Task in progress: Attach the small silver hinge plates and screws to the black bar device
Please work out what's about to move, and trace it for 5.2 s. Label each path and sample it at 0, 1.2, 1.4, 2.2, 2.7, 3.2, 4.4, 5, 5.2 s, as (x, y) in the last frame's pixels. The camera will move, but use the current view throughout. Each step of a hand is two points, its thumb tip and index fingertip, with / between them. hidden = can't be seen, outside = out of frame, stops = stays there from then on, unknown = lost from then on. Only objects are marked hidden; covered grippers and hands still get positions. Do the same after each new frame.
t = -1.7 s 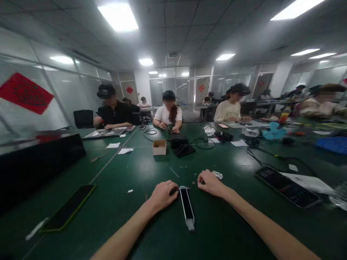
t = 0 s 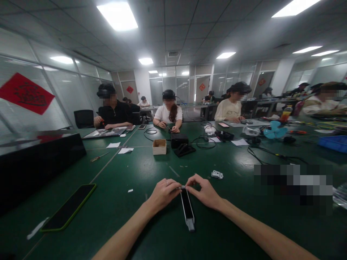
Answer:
small silver hinge plate: (216, 173) (216, 173) (216, 173) (215, 173) (214, 173) (213, 172) (169, 184) (171, 187) (172, 188)
left hand: (180, 190)/(181, 187) (175, 190)/(177, 189) (177, 190)/(178, 190) (174, 184)/(171, 191) (173, 183)/(168, 194) (174, 184)/(168, 197) (171, 184)/(173, 181) (170, 185)/(173, 186) (170, 185)/(173, 186)
right hand: (186, 187)/(187, 186) (192, 188)/(190, 189) (192, 189)/(190, 189) (211, 172)/(209, 171) (217, 174)/(215, 174) (216, 173)/(216, 174) (194, 188)/(192, 187) (191, 189)/(189, 188) (191, 188)/(189, 189)

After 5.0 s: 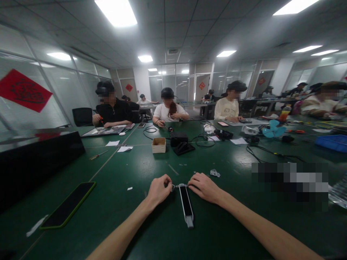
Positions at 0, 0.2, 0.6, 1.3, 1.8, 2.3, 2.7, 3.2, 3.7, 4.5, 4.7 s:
small silver hinge plate: (215, 173) (215, 173) (215, 173) (215, 173) (215, 173) (214, 172) (213, 172) (213, 172) (201, 176) (192, 185) (192, 186)
left hand: (170, 183)/(172, 184) (170, 184)/(172, 184) (173, 184)/(174, 186) (173, 183)/(174, 184) (174, 185)/(174, 185) (173, 189)/(174, 188) stops
right hand: (190, 187)/(188, 186) (190, 187)/(188, 187) (190, 187)/(188, 188) (190, 188)/(189, 188) (190, 187)/(188, 188) (207, 173)/(208, 167) (210, 174)/(211, 173) (212, 173)/(212, 171) (198, 177)/(196, 173) (190, 181)/(190, 181) (191, 184)/(188, 184)

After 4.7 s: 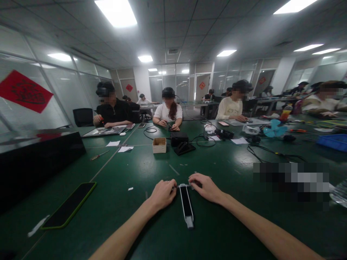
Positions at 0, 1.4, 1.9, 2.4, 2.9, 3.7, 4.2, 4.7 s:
right hand: (192, 183)/(189, 183) (198, 179)/(194, 178) (196, 180)/(194, 181) (193, 185)/(190, 186) (191, 187)/(189, 186) (210, 178)/(207, 177) (204, 174)/(201, 175) (185, 189)/(185, 188)

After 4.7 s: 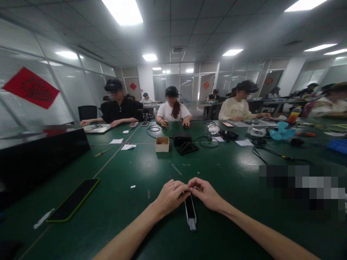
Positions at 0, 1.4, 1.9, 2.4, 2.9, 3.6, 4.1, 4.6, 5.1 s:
left hand: (188, 192)/(189, 190) (186, 193)/(187, 191) (186, 192)/(188, 191) (177, 190)/(176, 188) (179, 190)/(178, 188) (178, 189)/(179, 188) (178, 191)/(178, 188) (179, 188)/(179, 189) (180, 188)/(180, 188)
right hand: (188, 189)/(188, 188) (188, 189)/(187, 189) (189, 191)/(187, 188) (197, 186)/(195, 185) (194, 188)/(193, 189) stops

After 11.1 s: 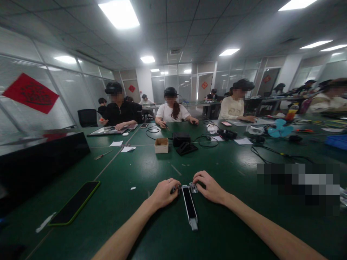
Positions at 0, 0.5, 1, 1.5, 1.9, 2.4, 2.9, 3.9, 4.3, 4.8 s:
left hand: (176, 190)/(181, 187) (176, 190)/(180, 187) (176, 189)/(180, 186) (176, 187)/(179, 183) (180, 188)/(183, 185) (186, 190)/(187, 188) (179, 186)/(181, 184) (177, 189)/(177, 189) stops
right hand: (196, 185)/(193, 186) (197, 185)/(194, 186) (201, 177)/(196, 174) (199, 178)/(196, 178) (195, 177)/(193, 181) (188, 186)/(186, 186) (192, 182)/(189, 181) (194, 187)/(193, 188) stops

